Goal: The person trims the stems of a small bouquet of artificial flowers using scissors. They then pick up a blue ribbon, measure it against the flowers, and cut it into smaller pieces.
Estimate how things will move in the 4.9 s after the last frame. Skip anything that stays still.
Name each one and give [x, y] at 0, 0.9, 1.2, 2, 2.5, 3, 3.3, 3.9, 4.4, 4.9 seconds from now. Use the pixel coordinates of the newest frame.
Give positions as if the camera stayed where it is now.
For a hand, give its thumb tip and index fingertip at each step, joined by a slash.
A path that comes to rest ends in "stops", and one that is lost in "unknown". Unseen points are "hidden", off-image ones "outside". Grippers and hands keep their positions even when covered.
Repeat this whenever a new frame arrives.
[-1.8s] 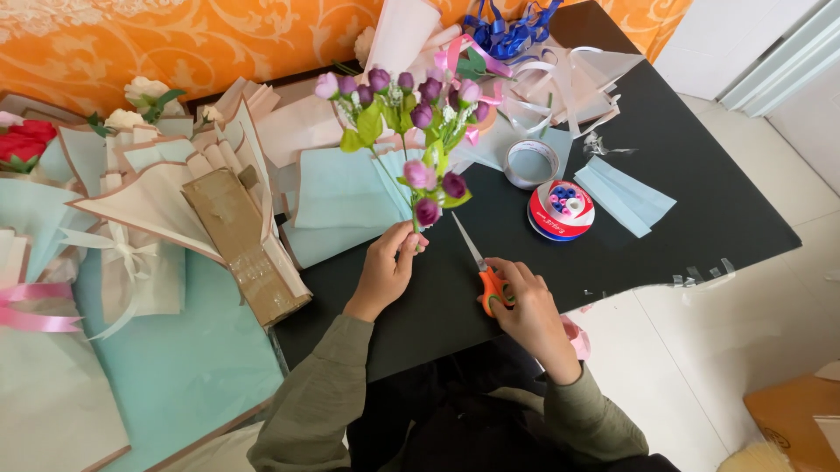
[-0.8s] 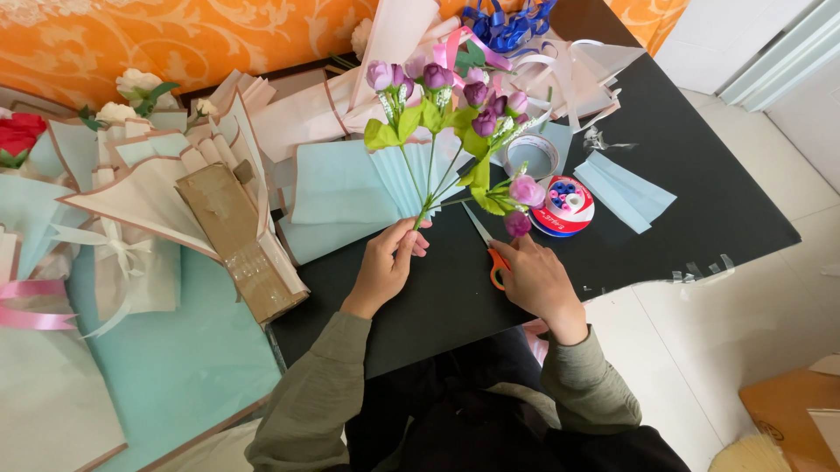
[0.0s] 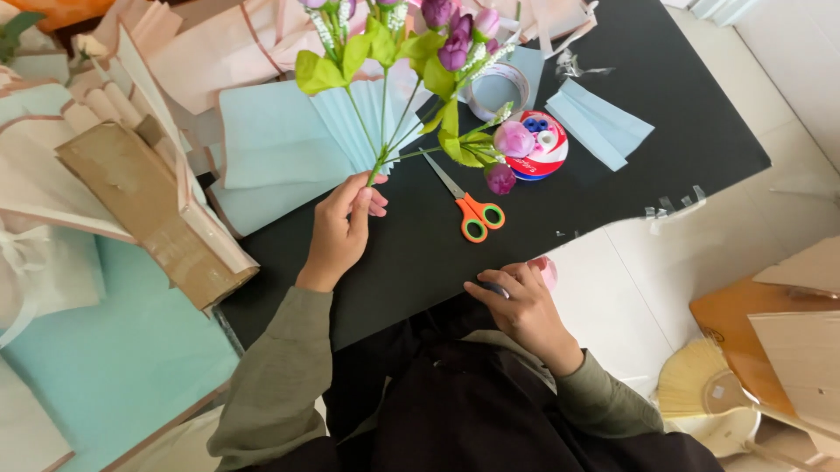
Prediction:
purple artificial flower bouquet: [400, 85] [403, 85] [404, 87] [412, 87] [416, 88] stops
right hand: [482, 291]/[469, 286] [578, 250]/[577, 252] [560, 231]/[559, 234] [566, 249]/[563, 245] [559, 235]/[550, 227] [558, 254]/[548, 231] [562, 247]/[555, 226] [543, 243]/[542, 238] [541, 233]/[536, 231] [539, 237]/[540, 229]

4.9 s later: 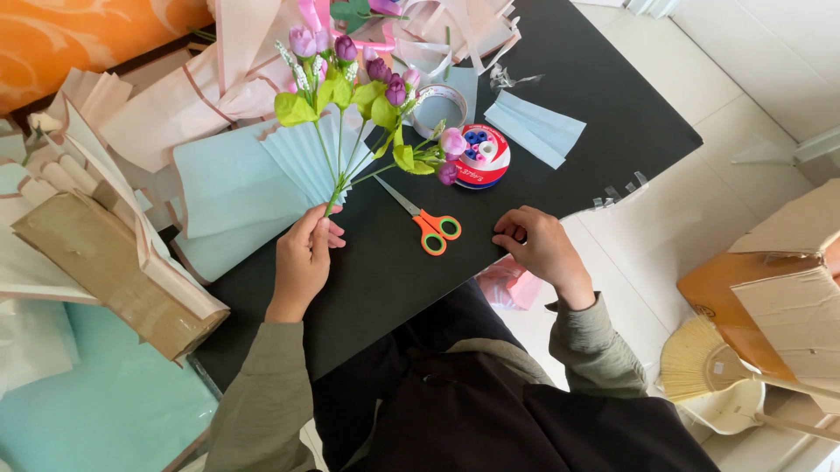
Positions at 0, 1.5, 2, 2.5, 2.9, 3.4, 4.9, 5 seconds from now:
purple artificial flower bouquet: [358, 115] [204, 118] [232, 128] [239, 124] [275, 118] [277, 112] [259, 173] [245, 175]
pleated light blue paper fan: [316, 155] [316, 155] [325, 161] [327, 149] [363, 131] [383, 140] stops
left hand: [321, 219]/[334, 206] [283, 212]/[287, 201] [301, 212]/[304, 206] [315, 216]/[315, 207] [336, 220]/[339, 207] [333, 218]/[335, 205] [323, 215]/[314, 215] [331, 222]/[322, 217]
right hand: [499, 241]/[499, 233] [350, 230]/[344, 205] [324, 219]/[331, 186] [352, 187]/[339, 172] [393, 168]/[386, 139] [324, 201]/[325, 192] [351, 248]/[346, 228] [373, 204]/[366, 184]

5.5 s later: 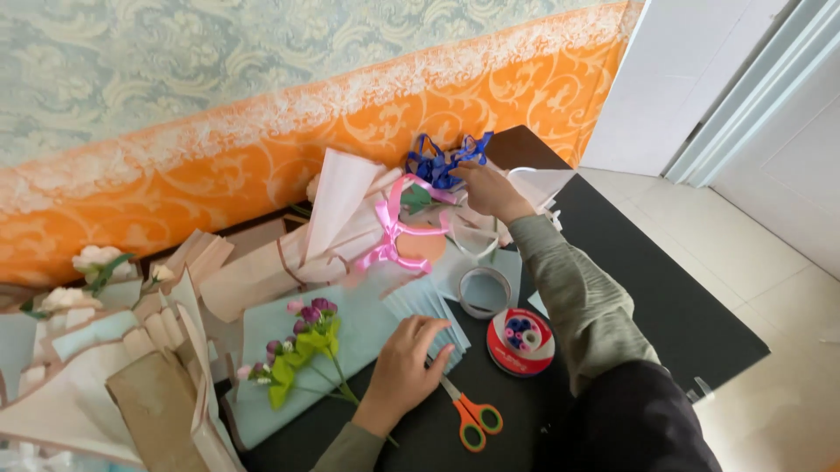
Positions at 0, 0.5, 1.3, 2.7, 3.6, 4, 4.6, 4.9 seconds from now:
blue satin ribbon: [440, 163] [446, 147] [322, 280] [327, 214] [350, 374] [328, 380] [280, 395] [309, 367]
blue satin ribbon: [449, 157] [450, 145] [383, 321] [534, 239] [399, 360] [413, 349] [499, 276] [512, 237]
left hand: [450, 344]/[449, 324] [444, 294]/[438, 267] [289, 339]/[244, 237] [19, 367]/[50, 385] [341, 348]/[349, 375] [268, 348]/[295, 354] [195, 371]/[216, 372] [270, 332]/[289, 312]
right hand: [473, 187]/[448, 171] [471, 150]/[471, 154] [329, 288]/[330, 267] [534, 123]/[603, 103] [383, 372]/[367, 335] [429, 341]/[420, 345] [503, 240]/[497, 238] [532, 160]/[524, 150]

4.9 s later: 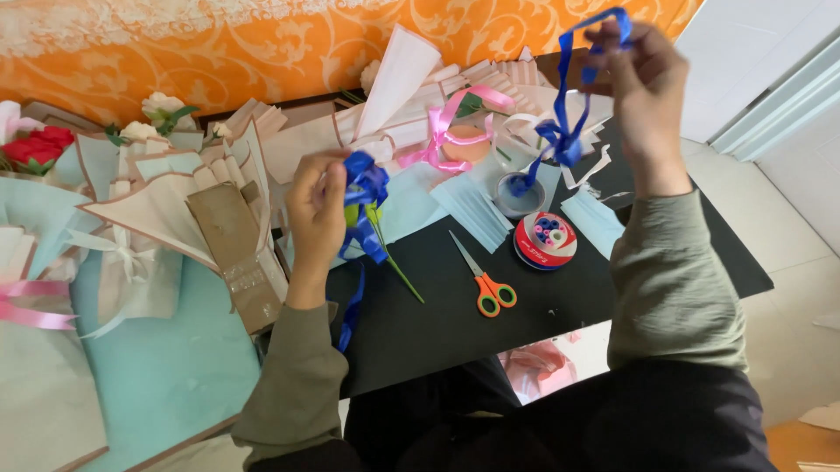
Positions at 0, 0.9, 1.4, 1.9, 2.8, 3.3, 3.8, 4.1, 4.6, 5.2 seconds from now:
blue satin ribbon: [362, 210] [456, 250] [499, 248] [535, 230] [539, 240] [552, 238] [599, 233] [590, 235] [560, 258] [413, 231]
blue satin ribbon: [562, 131] [573, 134] [508, 203] [502, 104] [538, 132] [519, 128] [448, 38] [487, 92] [498, 129] [498, 129]
left hand: [337, 166]/[350, 158] [407, 281]/[406, 287] [507, 188]/[502, 182] outside [553, 218]/[556, 193] [515, 45]/[514, 26] outside [520, 54]/[512, 18] [612, 197]/[578, 227] [266, 242]/[264, 284]
right hand: [603, 50]/[597, 38] [587, 130]/[595, 136] [529, 230]/[528, 209] [562, 228]/[559, 208] [558, 226]/[556, 211] [571, 218]/[569, 203] [603, 191]/[614, 169] [600, 190]/[591, 168] [554, 221]/[549, 198] [572, 241]/[549, 244]

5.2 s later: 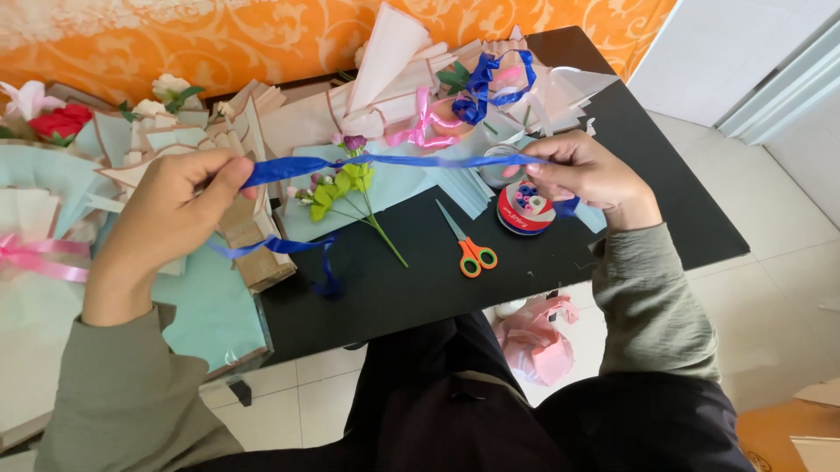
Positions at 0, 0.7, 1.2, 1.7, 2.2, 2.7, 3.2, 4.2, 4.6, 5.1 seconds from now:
orange-handled scissors: [467, 245] [467, 245] [467, 245] [466, 251] [465, 255] [453, 269] [465, 241] [472, 305] [474, 302] [478, 299]
blue satin ribbon: [381, 160] [406, 258] [349, 313] [355, 292] [362, 301] [363, 293] [362, 294] [365, 284] stops
left hand: [250, 164]/[250, 205] [396, 252]/[396, 220] [379, 271]/[380, 289] [400, 240]/[411, 239] [398, 221]/[398, 233] [400, 237]/[403, 240] [411, 256]/[412, 256] [402, 240]/[414, 223] [405, 253]/[422, 234] [406, 256]/[425, 236]
right hand: [528, 173]/[509, 178] [430, 249]/[438, 255] [457, 248]/[462, 256] [461, 258]/[470, 242] [468, 265]/[465, 247] [449, 286]/[432, 272] [426, 245]/[439, 238] [447, 332]/[457, 312] [455, 327]/[459, 309] [460, 323]/[462, 307]

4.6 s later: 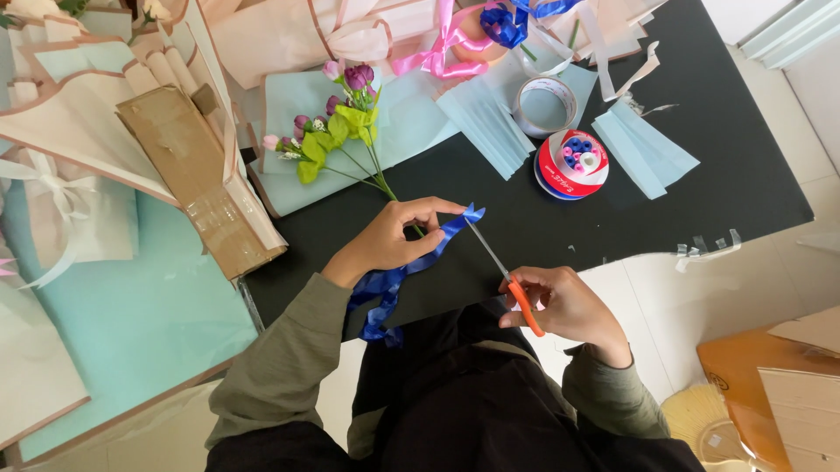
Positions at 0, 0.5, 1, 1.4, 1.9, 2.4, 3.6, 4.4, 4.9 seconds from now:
orange-handled scissors: [512, 282] [518, 280] [516, 279] [516, 278] [518, 280] [512, 286] [512, 287] [509, 284] [524, 257]
left hand: [440, 235]/[464, 212] [441, 239]/[467, 214] [444, 241]/[471, 214] [443, 242]/[471, 211] [445, 245]/[474, 213] [454, 248]/[469, 233] [451, 251]/[467, 232] [451, 252]/[469, 232] [443, 240]/[461, 208]
right hand: [500, 323]/[502, 298] [507, 320]/[507, 298] [507, 320]/[506, 299] [506, 321]/[506, 299] [507, 320]/[506, 299] [506, 325]/[504, 304] [506, 326]/[504, 303] [501, 327]/[499, 300] [532, 293]/[525, 267]

